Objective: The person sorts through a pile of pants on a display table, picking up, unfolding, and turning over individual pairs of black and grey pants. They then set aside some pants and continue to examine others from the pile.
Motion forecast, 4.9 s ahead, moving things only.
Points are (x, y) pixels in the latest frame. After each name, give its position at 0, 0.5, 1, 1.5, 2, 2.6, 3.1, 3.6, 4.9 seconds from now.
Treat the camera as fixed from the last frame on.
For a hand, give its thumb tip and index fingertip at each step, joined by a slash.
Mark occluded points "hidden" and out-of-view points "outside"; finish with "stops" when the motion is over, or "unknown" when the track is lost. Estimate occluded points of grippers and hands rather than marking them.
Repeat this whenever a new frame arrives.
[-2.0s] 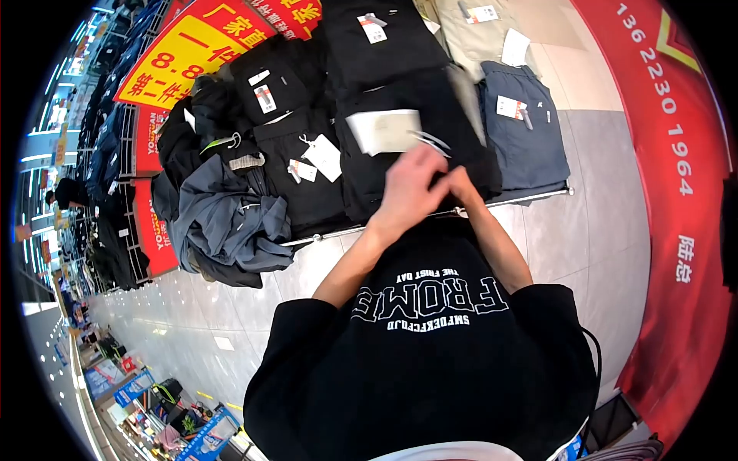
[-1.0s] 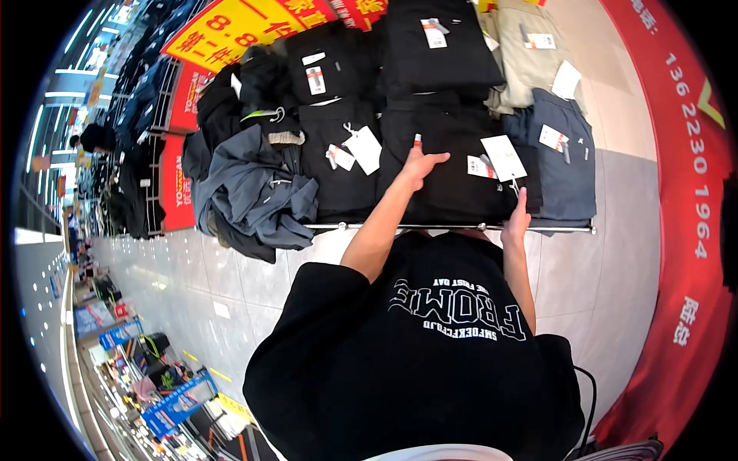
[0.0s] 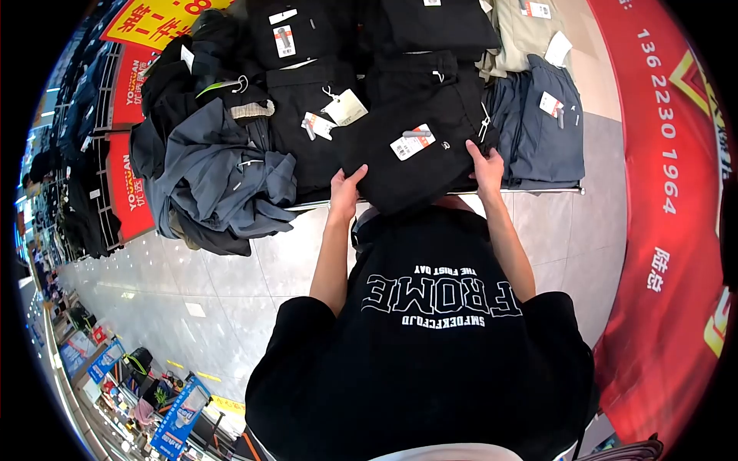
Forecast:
folded black pants with round logo: (413, 150) (412, 152) (435, 152) (452, 106) (293, 99) (320, 126) (308, 128) stops
grey pants: (225, 173) (225, 173) (225, 173) (225, 173) (225, 173) (225, 173) (225, 173) (217, 174) (332, 336)
left hand: (365, 167)/(363, 163) (364, 154)/(363, 148) (410, 174)/(408, 154) (454, 86)/(439, 63) (258, 174)/(238, 150) (313, 183)/(317, 179) (242, 216)/(240, 216) (205, 221)/(200, 228) (208, 239)/(203, 239)
right hand: (468, 143)/(474, 152) (471, 139)/(483, 140) (475, 142)/(490, 146) (481, 153)/(445, 145) (359, 25)/(365, 13) (349, 127)/(366, 109) (313, 137)/(315, 104) (213, 192)/(199, 158) (182, 400)/(177, 377)

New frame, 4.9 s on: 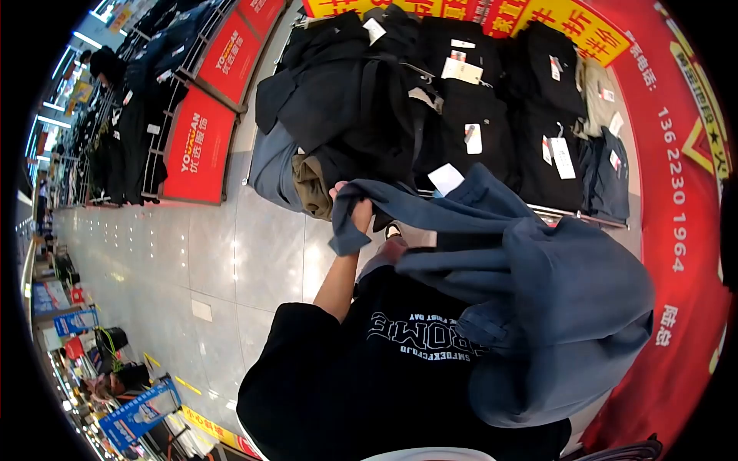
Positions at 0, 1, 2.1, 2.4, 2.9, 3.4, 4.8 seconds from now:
grey pants: (530, 282) (505, 261) (486, 160) (489, 157) (476, 173) (386, 154) (337, 101)
black pants with white lettering: (346, 115) (346, 115) (346, 115) (346, 115) (346, 115) (355, 95) (536, 165)
left hand: (365, 189)/(357, 188) (495, 256)/(503, 240) (526, 180)/(511, 157) (505, 149)/(484, 126) (468, 203)/(457, 174) (384, 162)/(381, 154) (378, 117)/(363, 104)
right hand: (527, 272)/(521, 234) (502, 254)/(508, 227) (496, 190)/(496, 183) (510, 164)/(507, 156) (485, 150)/(498, 131) (392, 75)/(399, 48) (569, 158)/(561, 133)

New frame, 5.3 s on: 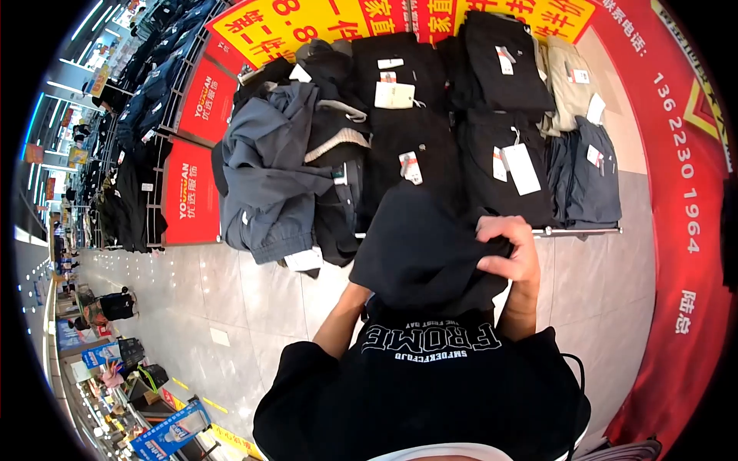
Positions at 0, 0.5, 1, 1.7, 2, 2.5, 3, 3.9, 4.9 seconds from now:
black pants with white lettering: (424, 251) (420, 233) (355, 276) (296, 287) (286, 266) (287, 253) (310, 329) (332, 296) (330, 299)
left hand: (403, 249)/(403, 234) (347, 247)/(338, 228) (229, 298)/(207, 271) (189, 327)/(184, 295) (165, 275)/(158, 254) (169, 238)/(168, 231) (282, 187)/(318, 217) (282, 200)/(298, 216) (229, 254)/(250, 270)
right hand: (480, 265)/(482, 242) (462, 285)/(478, 244) (494, 266)/(473, 276) (327, 268)/(338, 269) (323, 251)/(317, 246) (299, 270)/(328, 243) (227, 374)/(234, 363) (307, 422)/(304, 418) (329, 422)/(319, 416)

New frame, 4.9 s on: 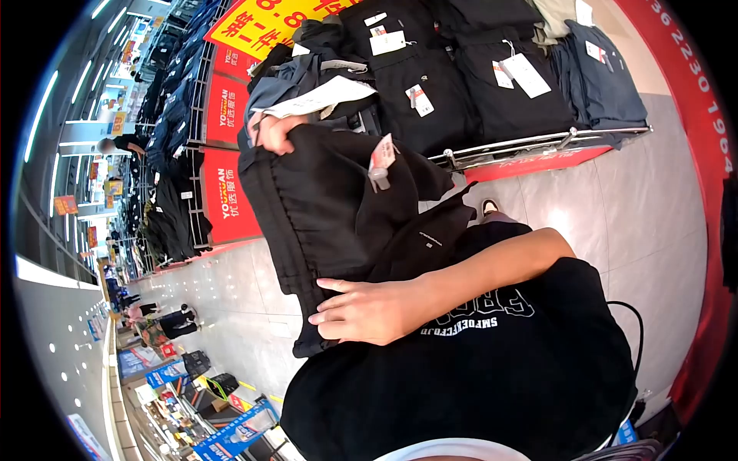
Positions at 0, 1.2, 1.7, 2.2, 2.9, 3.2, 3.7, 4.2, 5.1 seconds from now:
black pants with white lettering: (346, 207) (375, 125) (412, 107) (402, 110) (363, 133) (423, 200) (439, 231) (449, 209) (571, 163)
left hand: (233, 153)/(250, 159) (297, 113)/(293, 120) (362, 88)/(374, 76) (368, 101)/(372, 89) (352, 121)/(381, 92) (398, 112)/(421, 92) (437, 208)/(446, 196) (408, 221)/(414, 209) (554, 77)/(521, 50)
right hand: (345, 341)/(333, 332) (438, 48)/(447, 55) (427, 88)/(417, 79) (437, 22)/(412, 26) outside/(382, 5) (432, 60)/(419, 77) (490, 158)/(458, 184) (497, 201)/(485, 188) (609, 180)/(602, 163)

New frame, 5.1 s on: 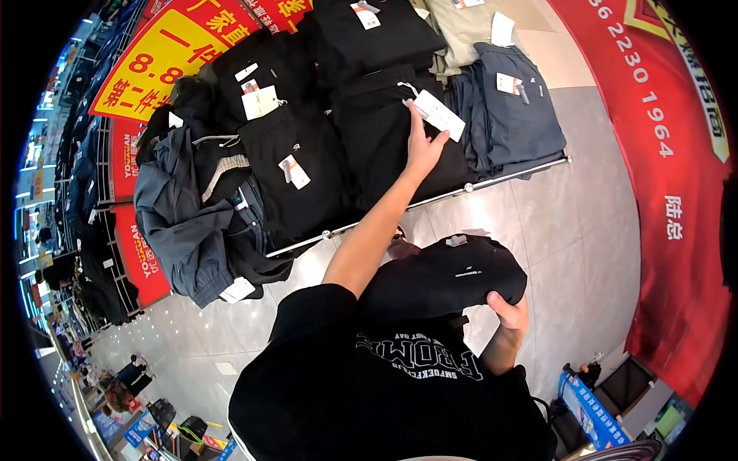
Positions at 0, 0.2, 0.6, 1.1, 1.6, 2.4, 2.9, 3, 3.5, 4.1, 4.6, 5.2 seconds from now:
black pants with white lettering: (444, 279) (440, 268) (433, 252) (444, 236) (409, 243) (275, 282) (238, 320) (227, 310) (152, 306) (162, 279) (182, 277) (143, 281)
left hand: (447, 133)/(408, 102) (409, 123)/(389, 116) (363, 140)/(350, 128) (468, 150)/(468, 122) (384, 217)/(391, 210) (280, 275)/(293, 258) (218, 293)/(235, 273) (201, 289)/(217, 269) (92, 310)/(96, 278) (122, 260)/(114, 234) (128, 277)/(121, 255) (86, 322)/(85, 307)
right hand: (488, 298)/(484, 272) (482, 287)/(480, 258) (476, 276)/(471, 250) (481, 262)/(477, 237) (468, 255)/(454, 234) (307, 348)/(300, 291) (266, 344)/(264, 280) (266, 339)/(254, 268) (143, 278)/(143, 265) (143, 265)/(139, 243) (249, 326)/(230, 262) (229, 293)/(220, 274)

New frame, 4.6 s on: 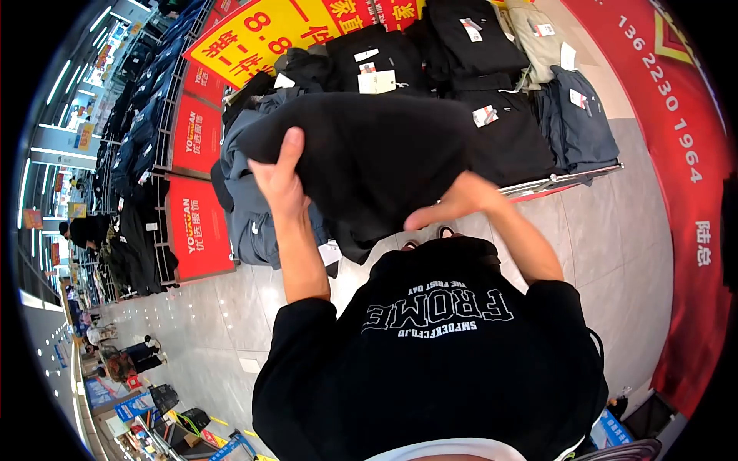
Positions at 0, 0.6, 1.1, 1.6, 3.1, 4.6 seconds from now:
black pants with white lettering: (363, 156) (277, 170) (408, 149) (486, 125) (462, 115) (490, 143)
left hand: (293, 132)/(288, 112) (163, 190)/(166, 180) (224, 121)/(196, 147) (431, 109)/(425, 103) (264, 166)/(254, 149) (279, 164)/(261, 172)
right hand: (415, 231)/(401, 168) (369, 215)/(357, 199) (554, 192)/(540, 201) (553, 141)/(536, 146) (596, 117)/(599, 124) (600, 103)/(602, 109)

